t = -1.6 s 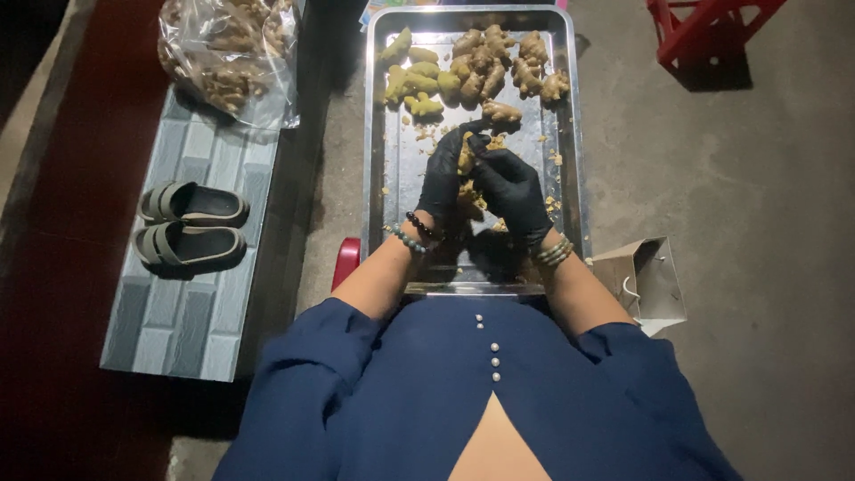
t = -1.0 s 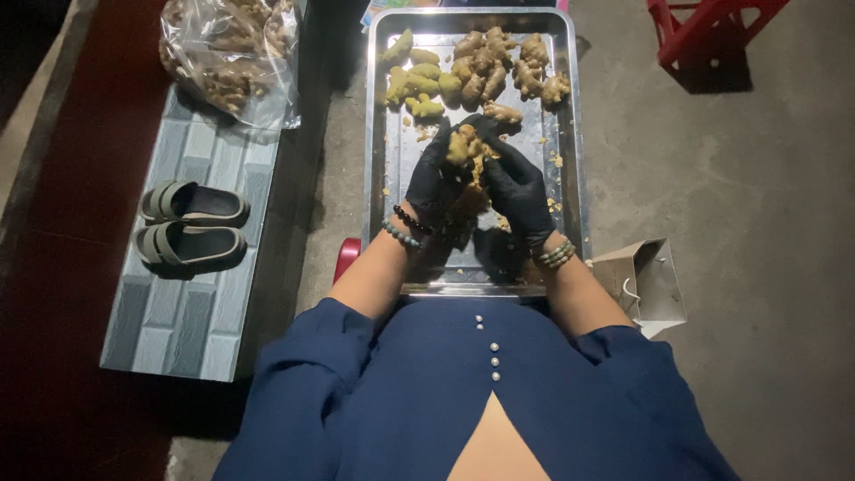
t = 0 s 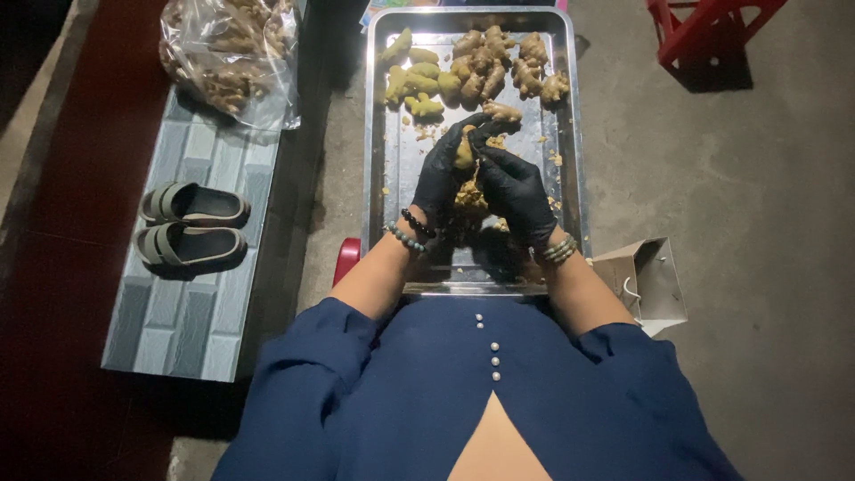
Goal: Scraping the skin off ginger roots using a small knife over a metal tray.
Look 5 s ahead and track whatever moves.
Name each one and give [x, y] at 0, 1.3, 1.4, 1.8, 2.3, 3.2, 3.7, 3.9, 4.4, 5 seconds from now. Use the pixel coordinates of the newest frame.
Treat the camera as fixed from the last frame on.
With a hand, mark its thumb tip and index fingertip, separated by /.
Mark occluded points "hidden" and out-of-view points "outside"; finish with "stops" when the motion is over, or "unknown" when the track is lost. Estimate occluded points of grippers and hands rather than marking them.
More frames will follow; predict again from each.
left hand: [489, 155]/[481, 123] [472, 148]/[468, 122] [477, 156]/[468, 126] [478, 151]/[471, 124] [463, 137]/[465, 123] [460, 147]/[463, 125] [441, 122]/[458, 122] [447, 120]/[457, 118] [465, 128]/[467, 115] [454, 118]/[470, 115]
right hand: [478, 160]/[476, 152] [481, 163]/[478, 150] [476, 165]/[478, 147] [474, 167]/[475, 156] [482, 166]/[484, 151] [474, 167]/[479, 143] [497, 156]/[497, 134] [471, 163]/[476, 132] [472, 169]/[476, 150] [479, 161]/[482, 146]

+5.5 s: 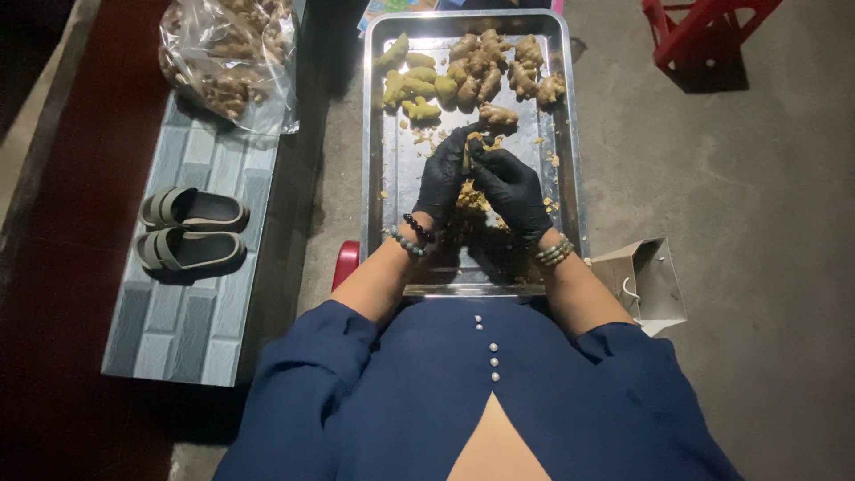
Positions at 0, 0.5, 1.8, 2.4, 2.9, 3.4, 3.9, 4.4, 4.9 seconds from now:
partly peeled ginger root: [469, 150] [460, 142] [452, 157] [451, 159] [463, 165] [464, 159] [452, 165] [460, 172] [452, 162]
small black-handled knife: [476, 160] [497, 145] [466, 170] [469, 167] [475, 168] [487, 155] [472, 169] [471, 171] [476, 163]
left hand: [473, 133]/[475, 122] [480, 155]/[461, 105] [472, 160]/[473, 139] [468, 156]/[465, 132] [474, 159]/[472, 133] [479, 153]/[473, 129] [474, 171]/[471, 137] [470, 171]/[471, 144] [462, 140]/[471, 132]
right hand: [471, 162]/[477, 154] [491, 147]/[499, 115] [455, 177]/[458, 149] [461, 177]/[465, 143] [466, 171]/[476, 153] [487, 151]/[487, 134] [463, 178]/[468, 147] [464, 172]/[472, 162] [469, 171]/[475, 140]

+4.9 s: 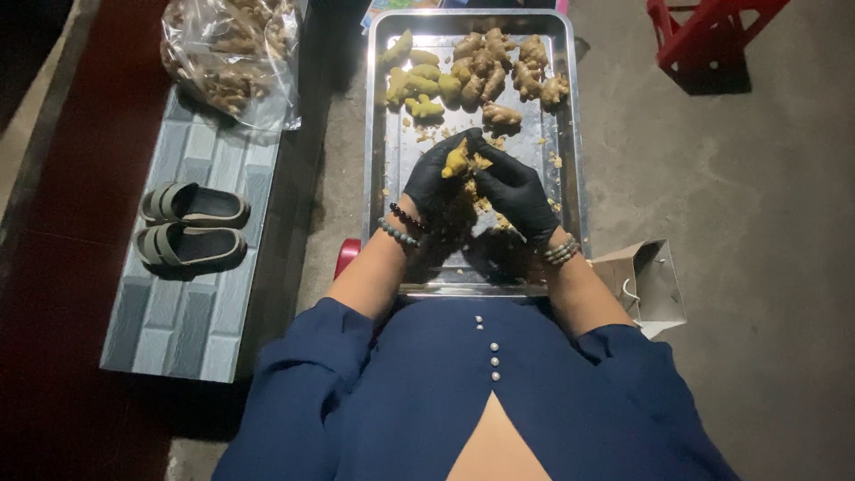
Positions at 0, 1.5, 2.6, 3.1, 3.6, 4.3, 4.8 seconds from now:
left hand: [466, 139]/[475, 131] [476, 155]/[467, 123] [469, 150]/[466, 127] [456, 139]/[467, 133] [465, 144]/[474, 138] [458, 117]/[479, 119] [465, 134]/[473, 126]
right hand: [472, 170]/[479, 139] [464, 174]/[473, 137] [481, 167]/[483, 142] [473, 174]/[475, 151] [474, 178]/[482, 167] [479, 164]/[486, 142] [470, 174]/[479, 152]

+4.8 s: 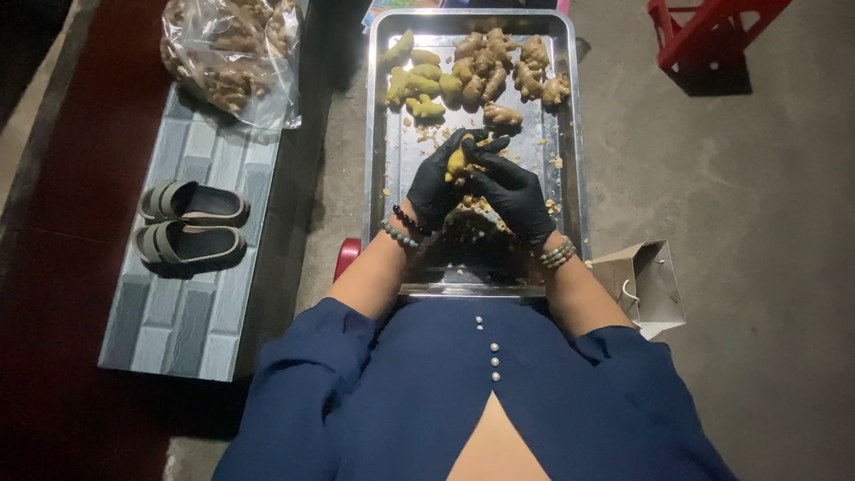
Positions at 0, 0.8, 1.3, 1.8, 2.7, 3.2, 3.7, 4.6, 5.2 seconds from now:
partly peeled ginger root: [457, 160] [460, 148] [442, 142] [456, 149] [459, 156] [470, 158] [463, 155] [464, 143] [464, 135]
small black-handled knife: [474, 167] [494, 173] [485, 163] [481, 159] [471, 166] [480, 167] [495, 161] [483, 184] [497, 211]
left hand: [467, 133]/[475, 125] [502, 160]/[467, 122] [431, 112]/[422, 111] [452, 122]/[453, 127] [454, 129]/[457, 124] [463, 131]/[471, 131] [465, 122]/[483, 126] [458, 156]/[464, 144] [401, 151]/[383, 144]
right hand: [472, 173]/[480, 152] [482, 175]/[504, 116] [486, 173]/[490, 140] [479, 160]/[476, 139] [467, 173]/[470, 163] [481, 163]/[492, 170] [495, 159]/[502, 162] [493, 160]/[494, 133] [560, 186]/[604, 132]

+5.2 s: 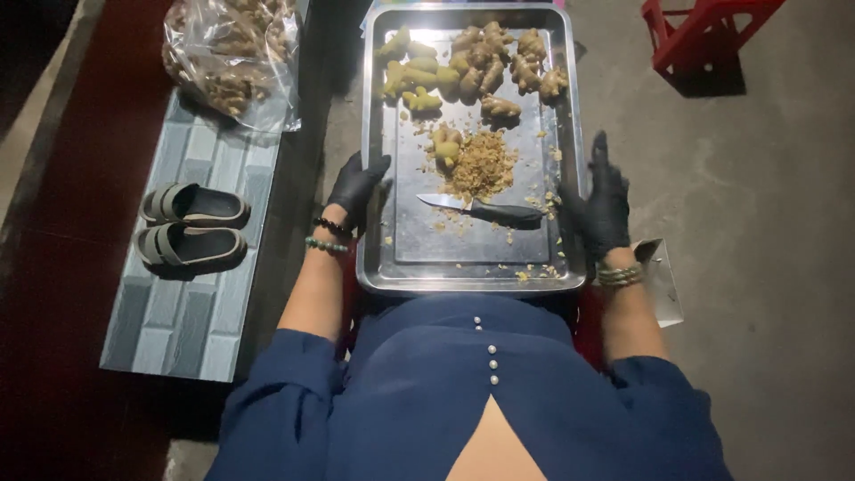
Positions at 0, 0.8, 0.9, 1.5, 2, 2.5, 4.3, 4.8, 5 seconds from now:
rectangular metal tray: [470, 147] [488, 130] [489, 134] [470, 135] [437, 132] [448, 125] [409, 183] [407, 128] [405, 130]
small blue plastic stool: hidden hidden hidden [824, 76] [824, 76] [824, 76] [594, 111] [571, 82] [562, 70]
left hand: [404, 155]/[387, 150] [386, 151]/[373, 133] [386, 151]/[373, 134] [373, 165]/[355, 142] [340, 171]/[309, 150] [362, 164]/[334, 188] [348, 244]/[343, 238] [361, 181]/[350, 163] [355, 173]/[359, 174]
right hand: [561, 187]/[603, 132] [596, 200]/[589, 196] [593, 208]/[610, 178] [494, 219]/[489, 181] [467, 235]/[462, 205] [488, 240]/[494, 193] [593, 157]/[596, 143] unknown

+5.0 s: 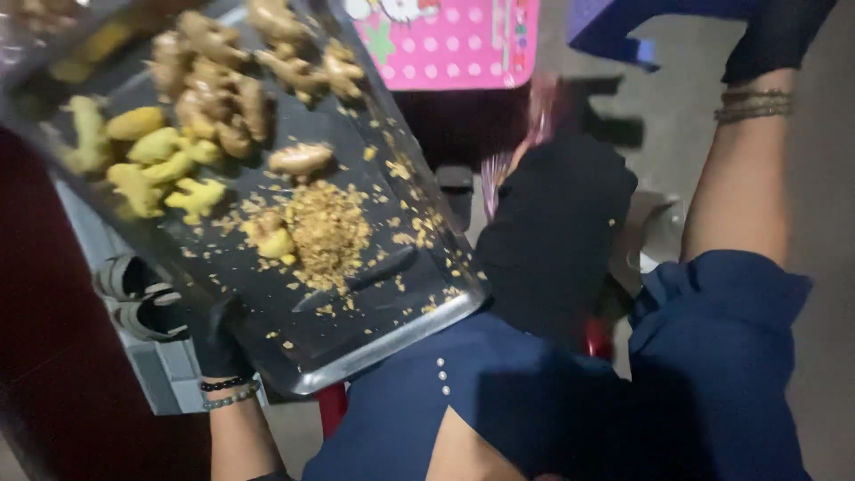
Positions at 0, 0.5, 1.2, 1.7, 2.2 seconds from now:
rectangular metal tray: [261, 180] [273, 197] [280, 176] [268, 181] [321, 183]
left hand: [221, 283]/[231, 266] [217, 293]/[225, 273] [232, 288]/[205, 269] [222, 289]/[204, 261] [265, 245]/[243, 228]

